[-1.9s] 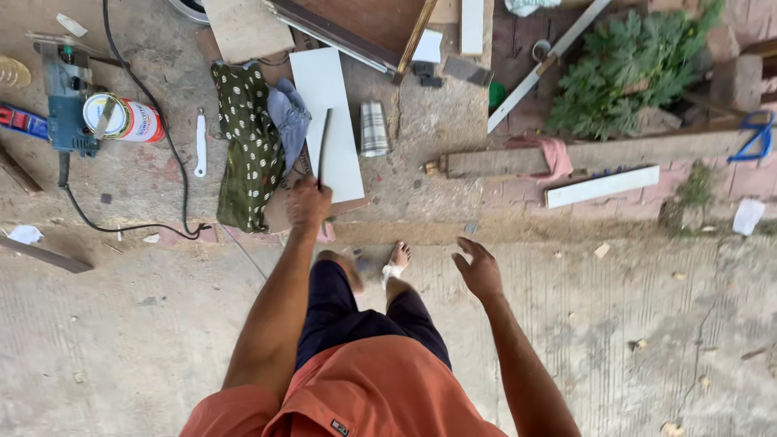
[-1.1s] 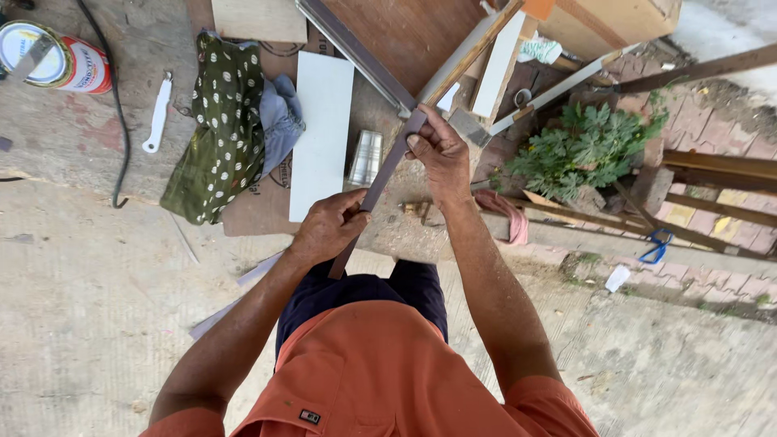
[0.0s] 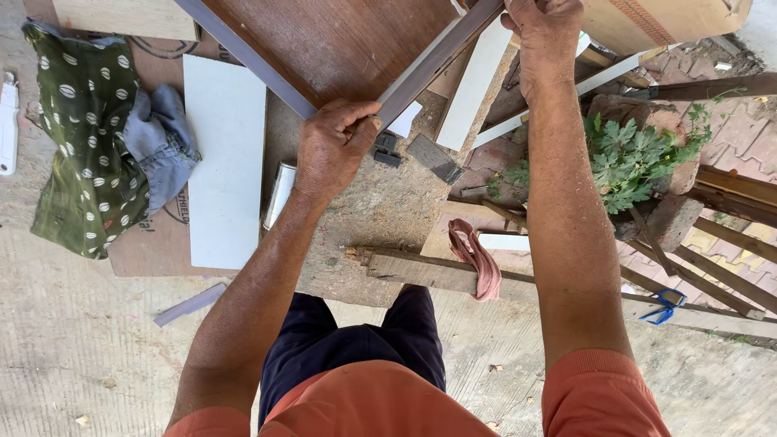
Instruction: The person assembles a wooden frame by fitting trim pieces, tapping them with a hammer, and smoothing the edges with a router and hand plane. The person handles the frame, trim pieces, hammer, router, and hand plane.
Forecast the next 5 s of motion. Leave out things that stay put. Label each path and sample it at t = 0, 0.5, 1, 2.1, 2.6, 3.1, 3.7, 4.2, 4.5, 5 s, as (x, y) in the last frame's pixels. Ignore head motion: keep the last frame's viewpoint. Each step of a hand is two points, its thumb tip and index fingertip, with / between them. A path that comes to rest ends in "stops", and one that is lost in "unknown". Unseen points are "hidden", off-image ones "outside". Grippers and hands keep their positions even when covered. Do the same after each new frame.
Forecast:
dark brown trim strip: (431, 66) (440, 64) (438, 68) (394, 58) (445, 39) (444, 41) (438, 51) (428, 62) (427, 63) (411, 79)
left hand: (377, 120)/(377, 105) (382, 124)/(382, 108) (381, 128)/(381, 113) (391, 79)/(385, 45) (421, 75)/(421, 41) (422, 77)/(422, 43) (416, 92)/(417, 55) (370, 134)/(373, 103) stops
right hand: outside outside outside (406, 165)/(403, 148) outside outside outside outside outside (452, 54)/(436, 45)

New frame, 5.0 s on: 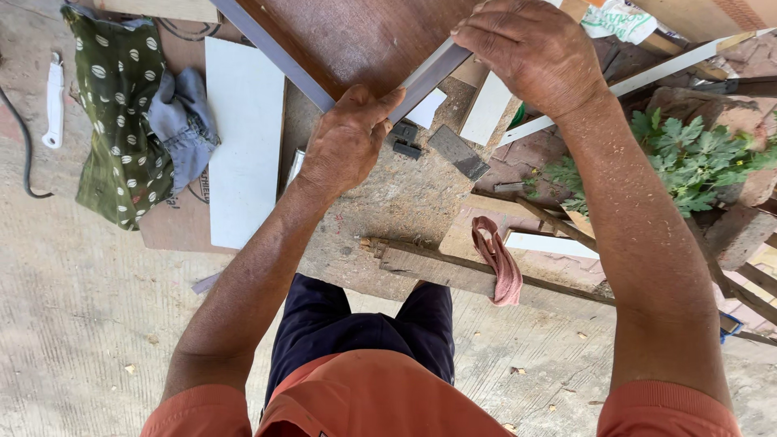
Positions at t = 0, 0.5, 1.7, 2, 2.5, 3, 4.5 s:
dark brown trim strip: (437, 69) (436, 69) (424, 91) (413, 98) (412, 101) (406, 103) (478, 50)
left hand: (385, 125)/(397, 93) (381, 127)/(397, 98) (385, 118)/(398, 96) (375, 139)/(385, 107) (365, 146)/(369, 124) (375, 134)/(373, 118) (416, 124)/(411, 112)
right hand: (483, 44)/(465, 33) (481, 46)/(470, 31) (426, 105)/(424, 81) (433, 106)/(429, 81) (441, 110)/(436, 85) (420, 112)/(409, 97) (424, 117)/(409, 87)

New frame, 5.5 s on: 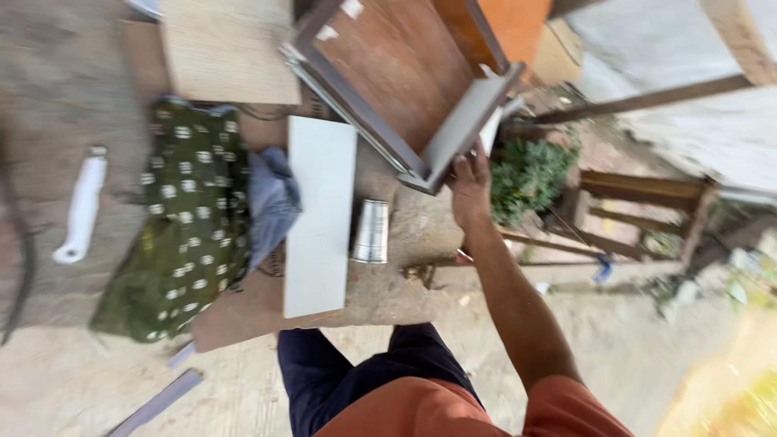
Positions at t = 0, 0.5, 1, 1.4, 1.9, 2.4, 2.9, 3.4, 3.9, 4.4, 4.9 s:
dark brown trim strip: (478, 129) (476, 129) (455, 128) (449, 123) (455, 119) (454, 120) (449, 123) (437, 127) (434, 127) (424, 126) (424, 129)
wooden-handled hammer: hidden hidden hidden (257, 198) (455, 100) (462, 100) (451, 109) (443, 121) (438, 139) (427, 152) (403, 151)
right hand: (457, 156)/(476, 129) (453, 158)/(471, 129) (430, 161)/(454, 131) (436, 120)/(468, 101) (455, 96)/(490, 88) (442, 97)/(488, 92) (437, 98)/(484, 91) (409, 126)/(462, 109) (409, 131)/(457, 114) (397, 133)/(438, 114) (461, 104)/(460, 89)

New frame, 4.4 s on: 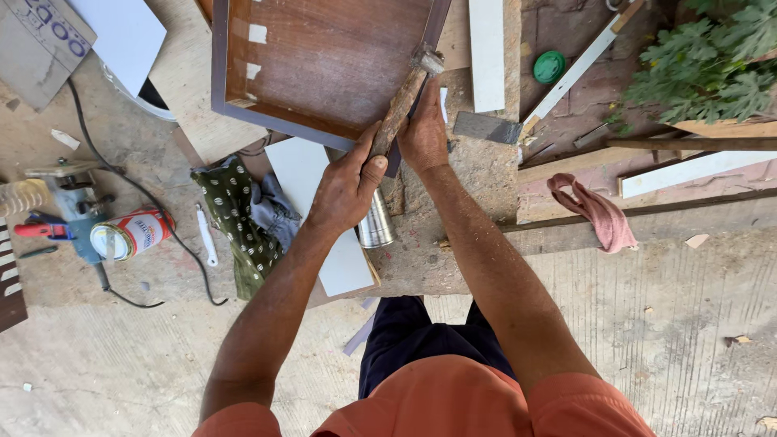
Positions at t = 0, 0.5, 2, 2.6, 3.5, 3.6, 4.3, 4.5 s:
dark brown trim strip: (421, 70) (417, 79) (414, 87) (412, 95) (415, 83) (417, 77) (425, 53) (428, 48)
wooden-handled hammer: (396, 115) (387, 119) (371, 203) (365, 222) (373, 188) (374, 175) (418, 29) (419, 20)
left hand: (383, 154)/(376, 118) (378, 153)/(371, 122) (367, 235)/(357, 203) (362, 252)/(356, 222) (369, 222)/(360, 193) (371, 210)/(361, 182) (416, 53)/(402, 22) (419, 39)/(408, 10)
right hand: (394, 94)/(433, 48) (445, 23)/outside (432, 16)/(430, 36) (432, 19)/(430, 29) (429, 11)/(438, 1) (428, 9)/outside (407, 45)/outside (403, 44)/outside

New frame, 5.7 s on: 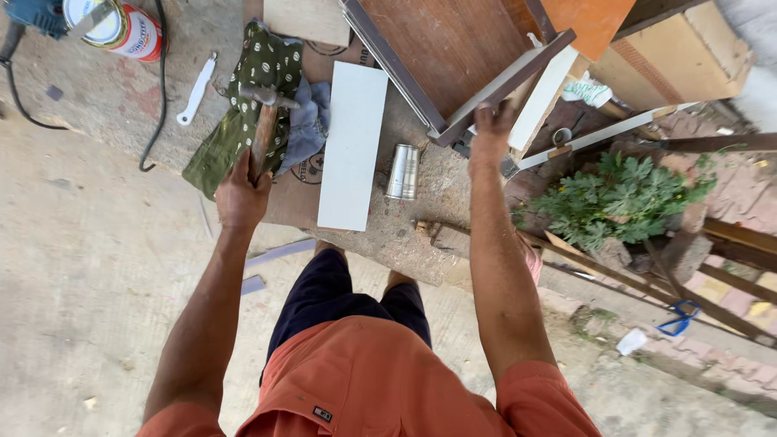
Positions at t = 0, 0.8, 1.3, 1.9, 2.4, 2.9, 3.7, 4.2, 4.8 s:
wooden-handled hammer: (262, 140) (272, 141) (276, 132) (261, 149) stops
teal corded trim router: (34, 15) (34, 15) (34, 15) (34, 15) (34, 15) (34, 15) outside (21, 248) (211, 251)
left hand: (266, 172)/(247, 144) (283, 175)/(257, 141) (288, 159)/(261, 127) outside outside (127, 178)/(116, 146) outside (37, 262)/(29, 208) (185, 249)/(244, 227)
right hand: (489, 92)/(520, 86) (570, 27)/(619, 14) (439, 148)/(484, 135) (416, 240)/(432, 216) (373, 312)/(379, 290) (384, 302)/(398, 288) (295, 345)/(310, 329) (268, 269)/(272, 230) (292, 306)/(285, 261)

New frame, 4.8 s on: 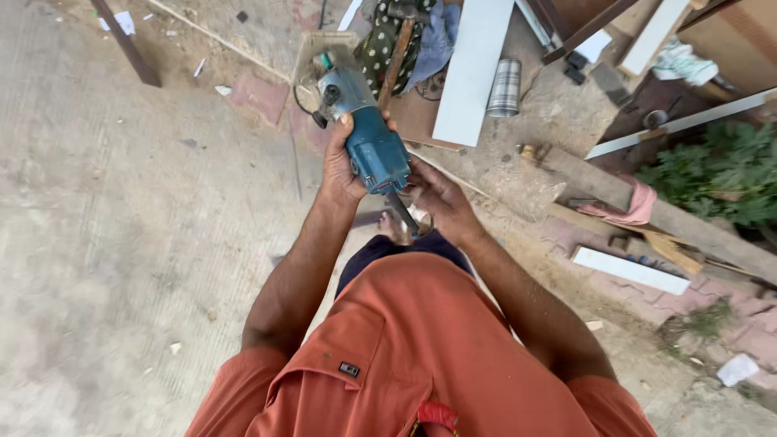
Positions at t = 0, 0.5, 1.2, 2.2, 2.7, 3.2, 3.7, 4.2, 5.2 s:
dark brown trim strip: (597, 24) (597, 24) (597, 24) (422, 49) (405, 68) stops
brown wooden drawer frame: (571, 15) (571, 15) (571, 15) (469, 24) (458, 32) (458, 48) stops
teal corded trim router: (359, 125) (359, 160) (310, 199) (296, 215) (339, 174) (392, 170) (401, 173) (403, 176) (384, 155)
left hand: (344, 116)/(383, 115) (351, 140)/(374, 133) (317, 202)/(309, 191) (319, 215)/(302, 214) (356, 208)/(322, 180) (381, 206)/(374, 164) (394, 211)/(384, 168) (397, 215)/(385, 172) (377, 196)/(365, 152)
right hand: (415, 190)/(409, 155) (399, 203)/(412, 165) (573, 72)/(559, 52) (413, 68)/(427, 57) (433, 76)/(437, 67) (425, 103)/(433, 80) (424, 106)/(427, 78) (423, 107)/(424, 80) (423, 111)/(423, 85)

